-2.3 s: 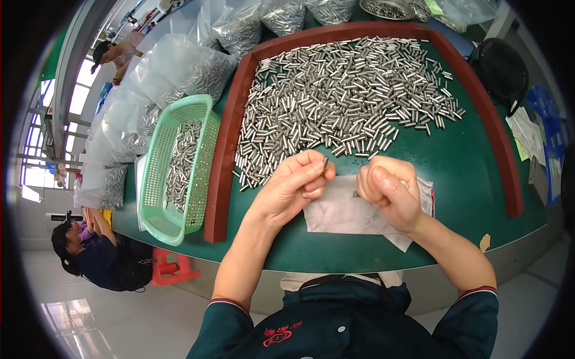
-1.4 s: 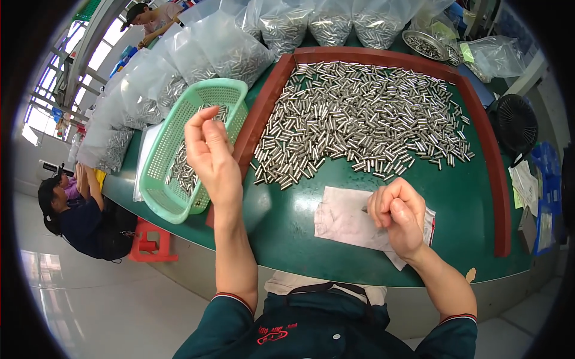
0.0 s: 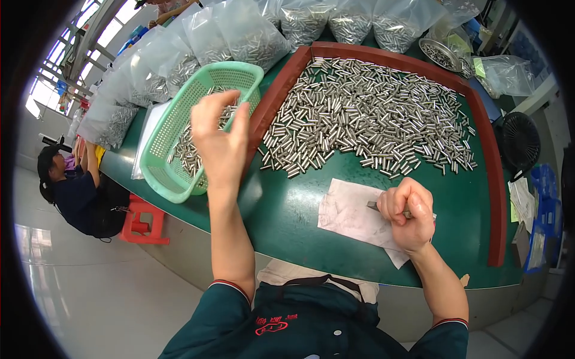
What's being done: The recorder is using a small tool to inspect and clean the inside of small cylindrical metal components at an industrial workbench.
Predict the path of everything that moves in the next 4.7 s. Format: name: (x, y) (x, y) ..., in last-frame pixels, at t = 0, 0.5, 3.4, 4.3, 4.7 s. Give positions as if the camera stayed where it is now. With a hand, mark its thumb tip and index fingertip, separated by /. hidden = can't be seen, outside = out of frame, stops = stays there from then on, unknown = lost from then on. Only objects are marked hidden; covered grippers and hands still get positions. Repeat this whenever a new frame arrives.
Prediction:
small dark metal blade tool: (374, 206) (373, 207) (373, 205) (400, 206) (413, 198)
left hand: (241, 107)/(234, 95) (292, 154)/(289, 152) (305, 164)/(300, 158) (341, 199)/(338, 187) (347, 190)/(348, 181)
right hand: (411, 195)/(398, 211) (420, 182)/(409, 215) (415, 179)/(411, 210) (446, 182)/(427, 207) (460, 169)/(445, 195)

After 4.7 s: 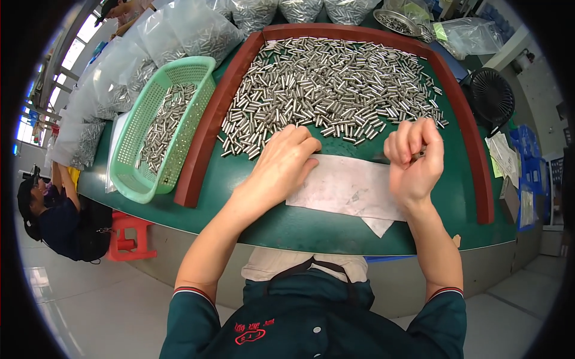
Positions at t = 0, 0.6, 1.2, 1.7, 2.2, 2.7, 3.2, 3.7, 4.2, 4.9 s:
stained white cloth: (349, 188) (254, 223) (178, 302) (175, 266) (166, 274) (236, 297) (348, 219) (344, 204) (333, 203) (333, 203)
small dark metal blade tool: (381, 157) (385, 158) (375, 156) (377, 159) (377, 163) (410, 141) (429, 134) (398, 152) (369, 170) (356, 172)
left hand: (312, 162)/(312, 152) (209, 233)/(210, 219) (176, 296)/(175, 298) (162, 277)/(162, 277) (158, 284)/(160, 280) (262, 290)/(265, 271) (320, 230)/(336, 207) (356, 265)/(377, 206) (294, 148)/(299, 141) (304, 156)/(306, 147)
right hand: (426, 120)/(416, 149) (426, 115)/(419, 145) (406, 114)/(407, 143) (413, 115)/(415, 144) (421, 121)/(417, 151) (457, 107)/(447, 134) (474, 107)/(466, 130) (452, 119)/(442, 148) (405, 132)/(399, 166) (385, 143)/(377, 178)

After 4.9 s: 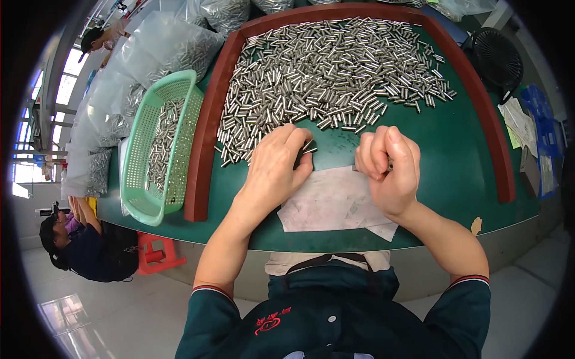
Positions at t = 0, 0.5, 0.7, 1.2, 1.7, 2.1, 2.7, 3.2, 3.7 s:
small steel cylinder: (310, 151) (311, 143) (311, 140) (298, 132) (297, 123) (299, 123) (282, 124) hidden hidden
small steel cylinder: hidden hidden hidden hidden hidden hidden hidden (292, 135) (304, 150)
left hand: (304, 153)/(304, 144) (301, 150)/(304, 143) (300, 146)/(302, 137) (300, 139)/(299, 131) (295, 130)/(299, 125) (293, 128)/(304, 124) (267, 116)/(290, 122) (288, 140)/(285, 134) (295, 152)/(292, 146)

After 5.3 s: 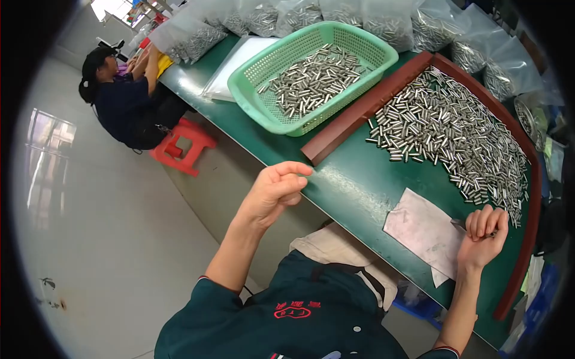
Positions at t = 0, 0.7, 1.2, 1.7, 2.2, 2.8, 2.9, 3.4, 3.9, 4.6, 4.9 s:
small steel cylinder: hidden hidden hidden hidden hidden hidden (445, 177) (449, 168) (457, 163) (452, 167) (448, 167)
left hand: (303, 180)/(307, 175) (388, 184)/(406, 176) (236, 203)/(242, 192) (270, 190)/(264, 188) (446, 180)/(447, 171) (432, 172)/(433, 169) (437, 175)/(441, 173) (447, 172)/(452, 166) (453, 164)/(452, 163) (450, 162)/(455, 169) (445, 159)/(451, 169)
right hand: (503, 212)/(489, 232) (500, 210)/(484, 230) (501, 206)/(488, 229) (504, 207)/(491, 230) (497, 209)/(481, 230) (494, 205)/(479, 227) stops

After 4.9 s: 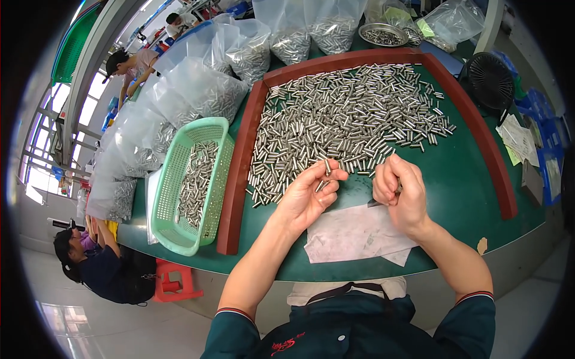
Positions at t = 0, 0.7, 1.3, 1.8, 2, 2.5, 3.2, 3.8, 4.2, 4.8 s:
small steel cylinder: (328, 166) (325, 172) (354, 215) (355, 214) (355, 214) (355, 214) (354, 214) (339, 183) (322, 171) hidden
left hand: (319, 163)/(332, 165) (317, 165)/(330, 169) (351, 222)/(351, 213) (346, 218)/(342, 216) (345, 218)/(341, 217) (345, 217)/(342, 216) (346, 216)/(342, 217) (331, 184)/(335, 180) (311, 167)/(330, 173) (318, 179)/(316, 173)
right hand: (391, 157)/(395, 187) (391, 157)/(395, 188) (399, 157)/(399, 191) (403, 160)/(400, 203) unknown

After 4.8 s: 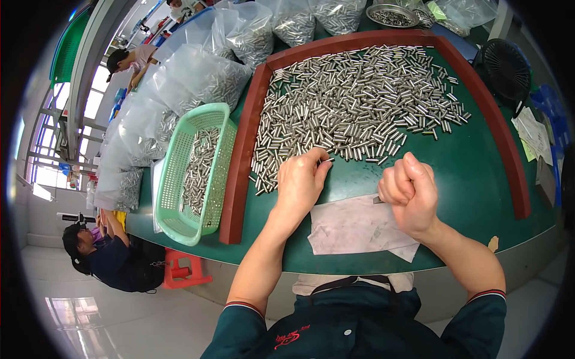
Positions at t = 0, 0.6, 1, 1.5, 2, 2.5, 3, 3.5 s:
small steel cylinder: (328, 160) (350, 173) (348, 172) (338, 158) (334, 156) hidden hidden hidden
small steel cylinder: hidden hidden hidden hidden hidden hidden (312, 163) (346, 174)
left hand: (325, 166)/(323, 159) (346, 178)/(348, 174) (341, 174)/(344, 170) (330, 157)/(336, 162) (324, 154)/(334, 157) (311, 158)/(311, 157) (309, 168)/(309, 162) (345, 178)/(344, 178)

